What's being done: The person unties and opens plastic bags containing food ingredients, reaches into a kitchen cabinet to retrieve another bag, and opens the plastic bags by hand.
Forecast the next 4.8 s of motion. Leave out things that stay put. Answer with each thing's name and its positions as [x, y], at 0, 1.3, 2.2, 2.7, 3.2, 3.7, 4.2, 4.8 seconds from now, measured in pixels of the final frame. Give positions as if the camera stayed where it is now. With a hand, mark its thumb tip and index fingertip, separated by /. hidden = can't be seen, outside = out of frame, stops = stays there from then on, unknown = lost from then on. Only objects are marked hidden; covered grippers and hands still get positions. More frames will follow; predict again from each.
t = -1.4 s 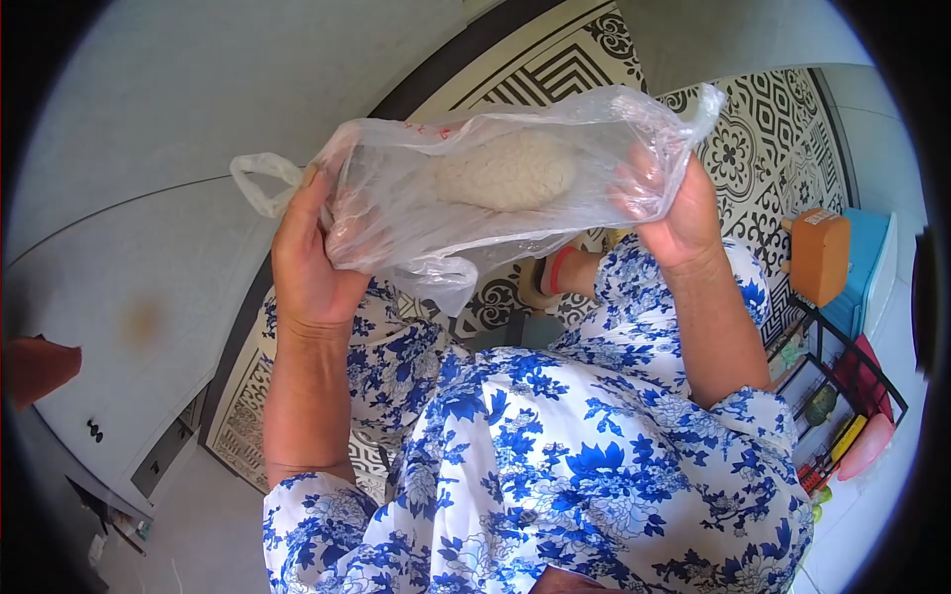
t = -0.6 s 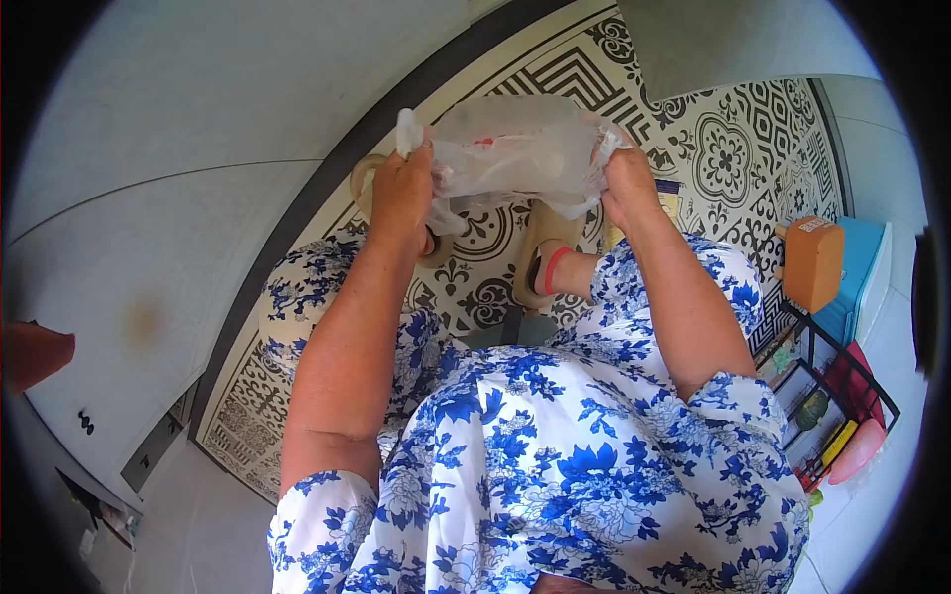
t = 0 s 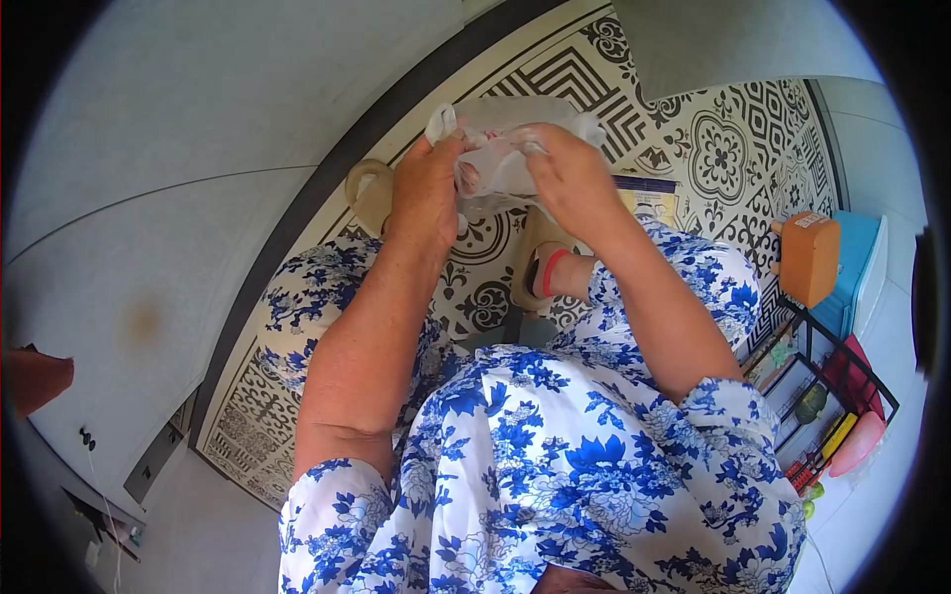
translucent white plastic bag of food: [505, 146] [508, 145] [515, 147] [526, 154] [526, 154] [520, 156] [527, 152] [532, 155]
left hand: [466, 141]/[465, 122] [489, 129]/[469, 92] [492, 148]/[470, 100] [492, 147]/[468, 102] [496, 163]/[470, 113] [489, 153]/[463, 100] [530, 144]/[502, 92] [505, 147]/[484, 100]
right hand: [539, 151]/[531, 134] [523, 151]/[519, 136] [525, 146]/[513, 129] [518, 200]/[508, 190] [556, 157]/[547, 142] [541, 185]/[519, 170] [539, 145]/[527, 126] [552, 150]/[544, 151]

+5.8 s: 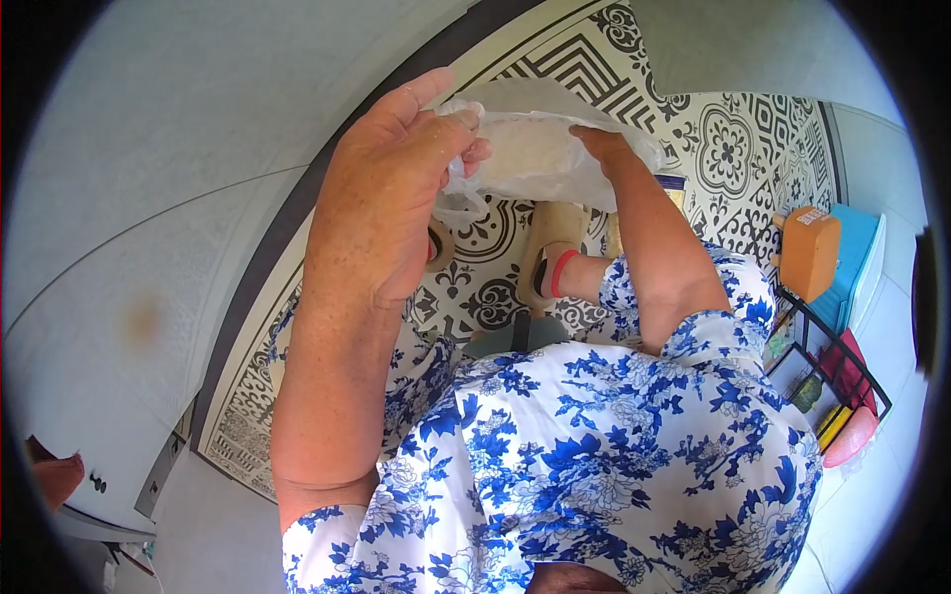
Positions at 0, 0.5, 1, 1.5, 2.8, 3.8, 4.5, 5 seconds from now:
translucent white plastic bag of food: [526, 146] [528, 152] [526, 149] [513, 145] [520, 148] [515, 150] [511, 148] [505, 154]
left hand: [466, 114]/[449, 89] [474, 126]/[456, 103] [456, 141]/[432, 116] [426, 118]/[406, 98] [461, 141]/[427, 114] [391, 88]/[395, 76] [393, 77]/[405, 74] [374, 81]/[382, 81]
right hand: [569, 137]/[580, 135] [578, 213]/[569, 191] [563, 206]/[552, 179] [546, 161]/[548, 149] [550, 164]/[553, 150] [551, 141]/[562, 132] [553, 139]/[546, 122] [610, 151]/[616, 120]

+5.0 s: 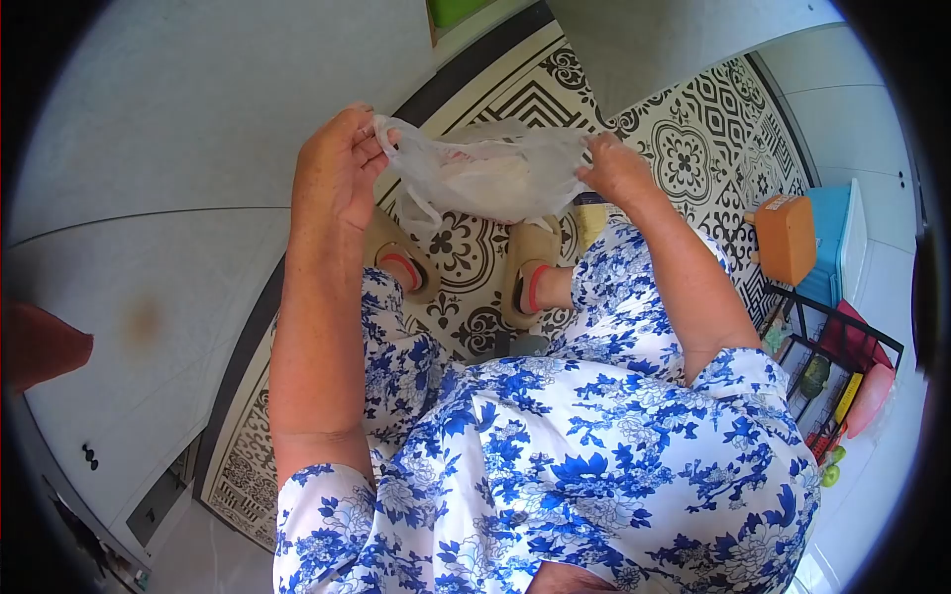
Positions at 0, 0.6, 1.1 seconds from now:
left hand: [365, 105]/[370, 107] [378, 109]/[386, 109] [474, 125]/[476, 90]
right hand: [585, 167]/[587, 137] [567, 135]/[564, 133] [495, 156]/[487, 148]

